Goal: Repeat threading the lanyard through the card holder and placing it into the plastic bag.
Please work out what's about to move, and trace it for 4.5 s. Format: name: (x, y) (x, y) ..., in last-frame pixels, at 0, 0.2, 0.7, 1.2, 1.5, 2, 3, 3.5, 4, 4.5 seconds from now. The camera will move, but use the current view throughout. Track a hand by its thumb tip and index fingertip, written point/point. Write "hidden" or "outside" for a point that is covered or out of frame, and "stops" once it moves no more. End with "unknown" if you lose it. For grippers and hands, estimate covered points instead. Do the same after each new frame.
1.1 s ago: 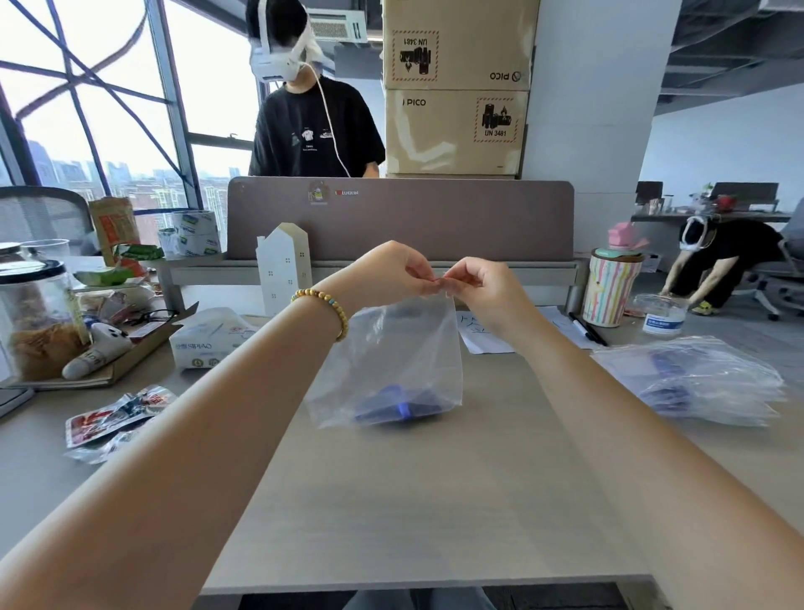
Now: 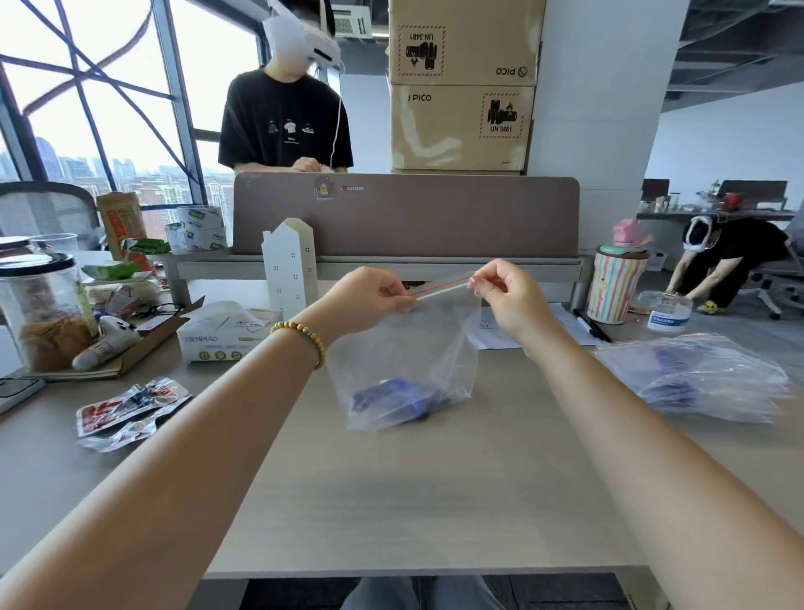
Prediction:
clear zip bag with blue lanyard: (404, 356) (404, 356) (412, 355) (419, 350) (425, 350) (421, 383) (424, 416) (422, 413) (499, 373) (676, 335)
left hand: (414, 300)/(407, 311) (412, 294)/(401, 308) (389, 307)/(375, 319) (376, 293)/(366, 313) (373, 291)/(371, 307) (356, 322)/(364, 336) (360, 406)/(356, 386) (372, 422)/(350, 419) (449, 384)/(454, 388) (627, 327)/(624, 339)
right hand: (470, 277)/(470, 287) (471, 277)/(472, 287) (491, 276)/(488, 283) (507, 274)/(503, 281) (520, 280)/(516, 286) (502, 312)/(497, 323) (485, 415)/(504, 412) (471, 394)/(472, 398) (557, 360)/(561, 367) (750, 346)/(741, 337)

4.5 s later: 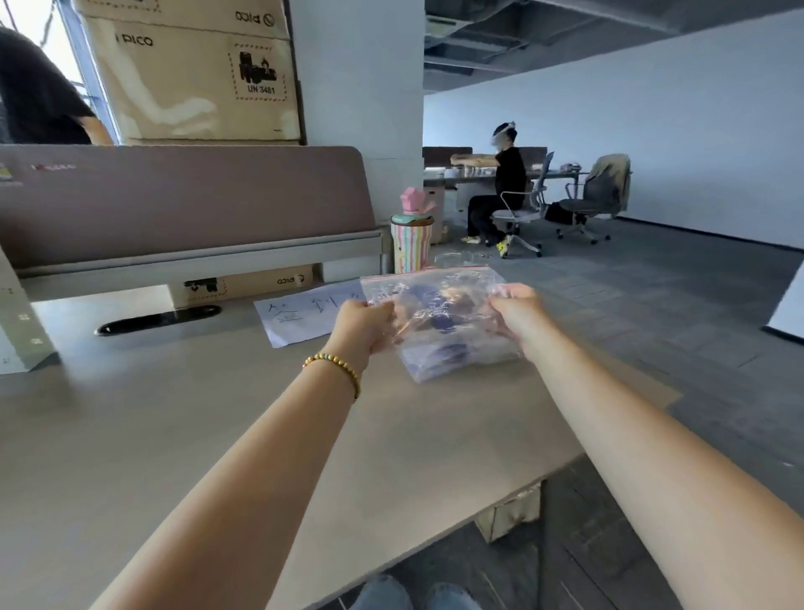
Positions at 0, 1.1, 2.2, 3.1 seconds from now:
clear zip bag with blue lanyard: (436, 302) (456, 318) (403, 311) (318, 287)
stack of filled plastic bags: (459, 346) (461, 343) (411, 333) (323, 302)
left hand: (392, 303)/(391, 315) (420, 308)/(401, 328) (370, 316)/(352, 326) (286, 292)/(262, 293)
right hand: (492, 300)/(485, 292) (486, 308)/(501, 329) (435, 300)/(436, 316) (345, 276)/(350, 290)

